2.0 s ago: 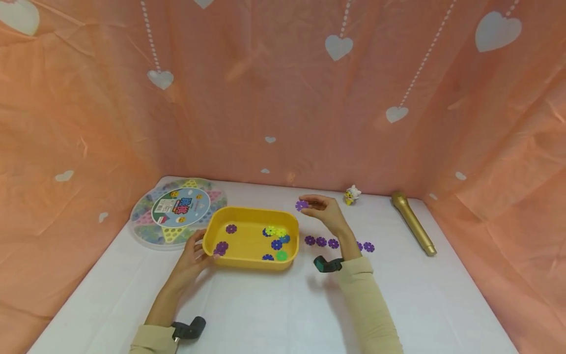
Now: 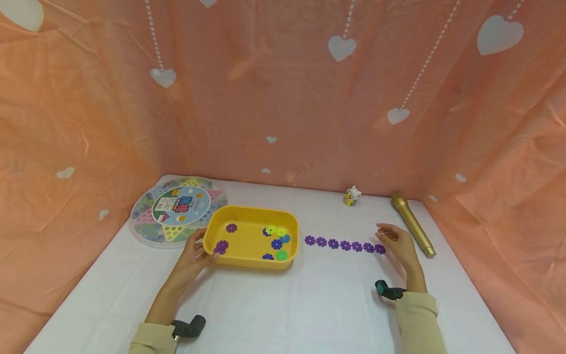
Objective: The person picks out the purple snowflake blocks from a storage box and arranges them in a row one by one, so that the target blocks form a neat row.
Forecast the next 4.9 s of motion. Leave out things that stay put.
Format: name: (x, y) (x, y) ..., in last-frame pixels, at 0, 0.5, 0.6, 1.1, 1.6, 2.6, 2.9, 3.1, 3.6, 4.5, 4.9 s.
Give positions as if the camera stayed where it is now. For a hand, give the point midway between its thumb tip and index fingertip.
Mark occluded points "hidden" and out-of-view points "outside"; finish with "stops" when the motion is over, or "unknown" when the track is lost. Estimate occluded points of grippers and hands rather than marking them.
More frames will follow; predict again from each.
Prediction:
purple snowflake block: (223, 245) (223, 245) (223, 245) (223, 245) (222, 245) (287, 211) (328, 214) (351, 220) (389, 238) (391, 248) (392, 250)
right hand: (373, 229) (284, 202) (265, 205) (219, 229) (213, 248) (278, 212) (320, 214) (343, 221) (381, 239) (387, 248) (350, 210)

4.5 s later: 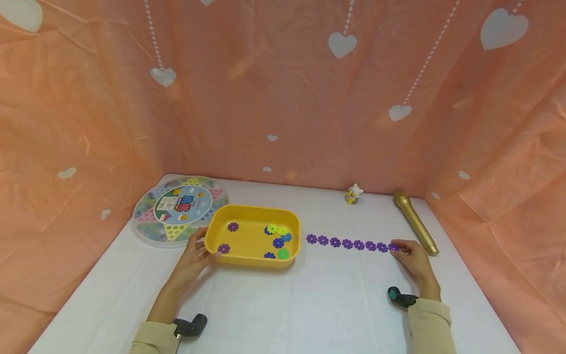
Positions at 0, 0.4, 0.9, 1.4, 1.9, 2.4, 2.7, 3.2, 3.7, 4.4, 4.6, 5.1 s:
purple snowflake block: (224, 249) (224, 249) (224, 249) (224, 249) (225, 250) (227, 244) (256, 216) (356, 217) (405, 244) (405, 250) stops
right hand: (389, 246) (352, 208) (245, 217) (218, 241) (214, 253) (219, 246) (250, 219) (350, 217) (401, 243) (395, 226) (361, 204) (265, 198)

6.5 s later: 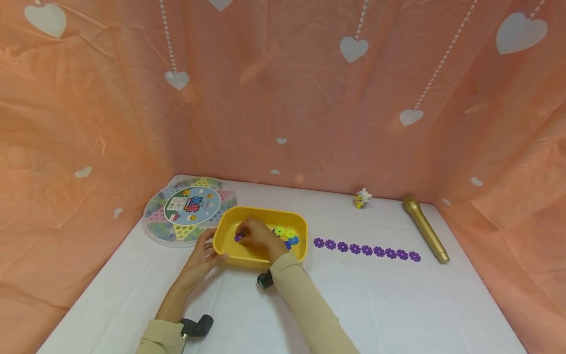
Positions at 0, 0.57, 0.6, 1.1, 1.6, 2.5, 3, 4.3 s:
purple snowflake block: (239, 237) (240, 239) (240, 239) (239, 240) (237, 233) (363, 216) (420, 246) (428, 256)
right hand: (234, 238) (234, 241) (234, 241) (234, 244) (234, 231) (364, 214) (423, 243) (427, 258)

